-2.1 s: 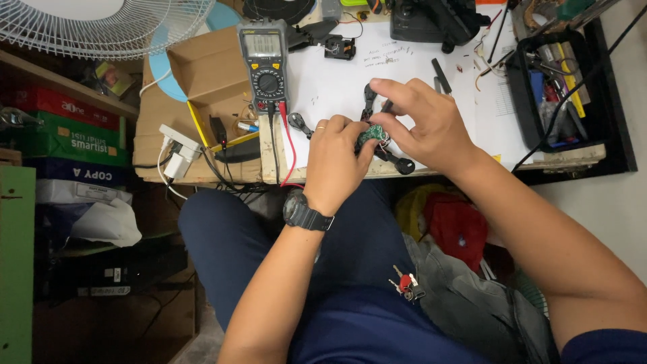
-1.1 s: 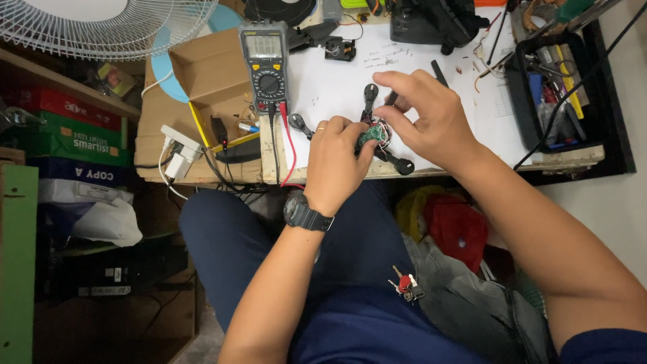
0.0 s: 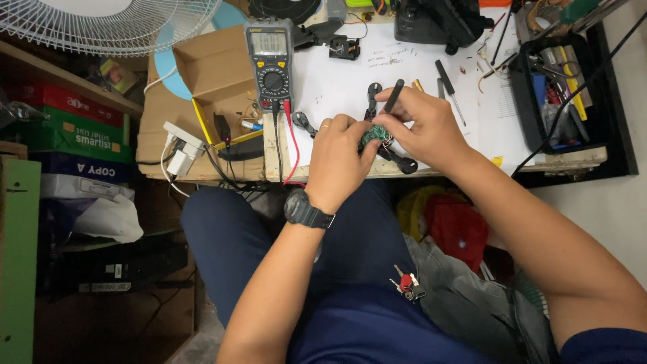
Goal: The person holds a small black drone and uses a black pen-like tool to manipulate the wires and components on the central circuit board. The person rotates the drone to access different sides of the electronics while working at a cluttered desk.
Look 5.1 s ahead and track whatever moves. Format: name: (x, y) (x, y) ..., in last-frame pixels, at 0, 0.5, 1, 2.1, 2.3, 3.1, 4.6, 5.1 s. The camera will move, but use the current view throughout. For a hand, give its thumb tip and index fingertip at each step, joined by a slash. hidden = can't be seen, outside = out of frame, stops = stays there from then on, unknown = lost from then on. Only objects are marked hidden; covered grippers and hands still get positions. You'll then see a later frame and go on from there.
black pen-like precision screwdriver: (392, 99) (403, 91) (405, 89) (416, 76) (416, 75) (411, 86) (405, 103) (403, 105)
right hand: (381, 117)/(380, 99) (388, 111)/(387, 97) (389, 110)/(391, 97) (392, 101)/(398, 87) (391, 102)/(397, 87) (389, 113)/(394, 99) (392, 119)/(389, 107) (391, 120)/(388, 109)

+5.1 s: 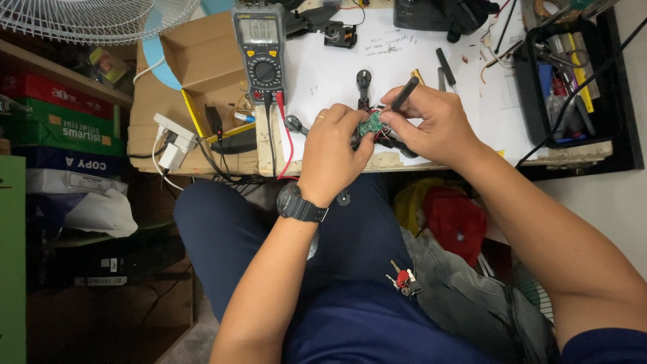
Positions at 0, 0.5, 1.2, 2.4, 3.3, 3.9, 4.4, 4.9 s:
left hand: (369, 134)/(366, 117) (368, 134)/(365, 117) (368, 136)/(372, 116) (366, 135)/(375, 128) (368, 134)/(366, 117) stops
right hand: (388, 113)/(386, 101) (389, 113)/(388, 100) (388, 115)/(383, 103) (392, 112)/(390, 103) (389, 113)/(386, 105) (390, 114)/(389, 102) (383, 119)/(411, 64) (380, 114)/(385, 84)

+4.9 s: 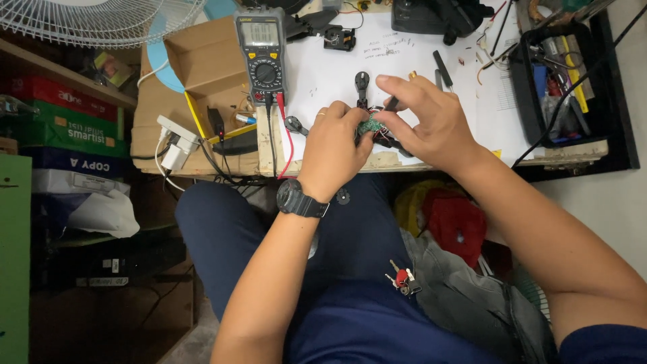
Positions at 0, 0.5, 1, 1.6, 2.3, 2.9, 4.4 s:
right hand: (378, 113)/(383, 83) (396, 103)/(383, 70) (381, 103)/(379, 78) (384, 105)/(376, 75) (394, 99)/(376, 68) (390, 98)/(374, 68) (384, 108)/(367, 74)

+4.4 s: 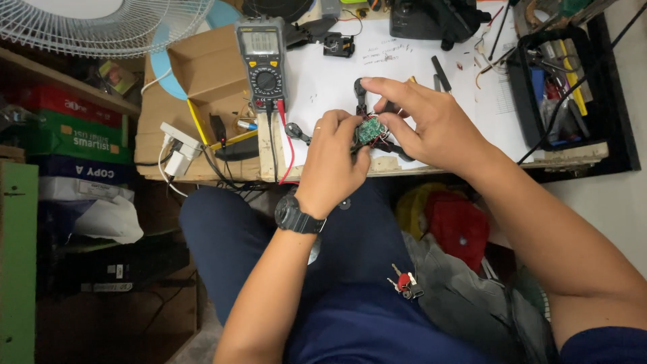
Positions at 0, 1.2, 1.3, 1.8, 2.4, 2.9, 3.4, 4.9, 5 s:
black pen-like precision screwdriver: (389, 106) (387, 106) (387, 106) (383, 105) (373, 41) (336, 50) (334, 51) (406, 71) (406, 72)
left hand: (363, 147)/(361, 121) (357, 143)/(353, 129) (358, 144)/(353, 130) (359, 144)/(353, 130) (359, 145)/(353, 131) (359, 145)/(351, 137) (359, 145)/(351, 137) (357, 124)/(352, 113) (356, 123)/(354, 115)
right hand: (382, 115)/(365, 82) (384, 116)/(364, 83) (384, 117)/(363, 83) (381, 123)/(379, 64) (347, 74)/(356, 50) (328, 74)/(330, 63) (324, 77)/(327, 64) (374, 99)/(384, 80) (374, 101)/(381, 83)

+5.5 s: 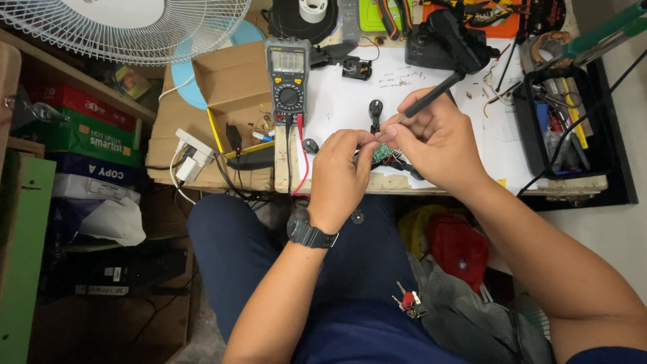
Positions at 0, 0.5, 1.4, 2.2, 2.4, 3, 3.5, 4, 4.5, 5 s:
black pen-like precision screwdriver: (425, 101) (421, 107) (401, 120) (396, 124) (391, 128) (387, 120) (378, 132) (376, 123) stops
left hand: (374, 142)/(372, 142) (375, 146)/(369, 140) (369, 168)/(363, 153) (370, 168)/(366, 154) (368, 163)/(367, 144) (391, 132)/(387, 120) (374, 140)/(381, 120) (374, 175)/(376, 161) stops
right hand: (391, 127)/(398, 111) (388, 131)/(395, 117) (387, 138)/(388, 126) (384, 142)/(383, 130) (383, 141)/(380, 135) (389, 143)/(386, 119) (379, 128)/(369, 113) (378, 129)/(371, 107) (379, 130)/(369, 106) (376, 129)/(363, 109)

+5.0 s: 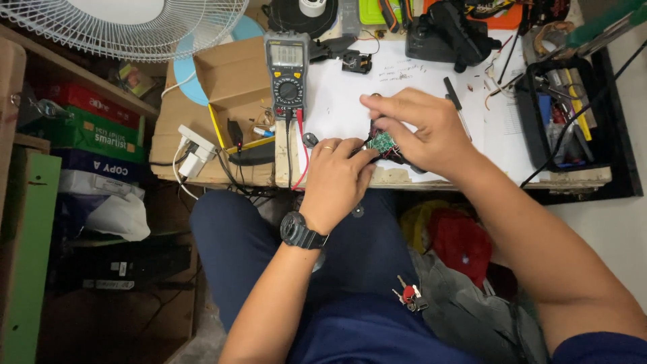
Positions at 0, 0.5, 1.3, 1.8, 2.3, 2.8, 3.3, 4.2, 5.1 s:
small black drone with green circuit board: (376, 147) (377, 147) (375, 147) (373, 147) (362, 148) (358, 147) (358, 151) (367, 151) (364, 154)
black pen-like precision screwdriver: (374, 116) (376, 117) (375, 120) (362, 90) (327, 109) (324, 106) (378, 132) (369, 140) (368, 143)
left hand: (372, 166)/(376, 153) (372, 166)/(376, 153) (371, 167)/(376, 154) (373, 169)/(376, 154) (349, 172)/(350, 158) (340, 166)/(338, 155) (350, 162)/(348, 155) (368, 175)/(373, 153) (363, 180)/(369, 167)
right hand: (375, 120)/(361, 100) (376, 121)/(358, 96) (370, 125)/(357, 100) (354, 101)/(352, 94) (339, 107)/(332, 104) (336, 102)/(334, 96) (391, 142)/(391, 134) (388, 142)/(387, 137) (386, 141)/(383, 136)

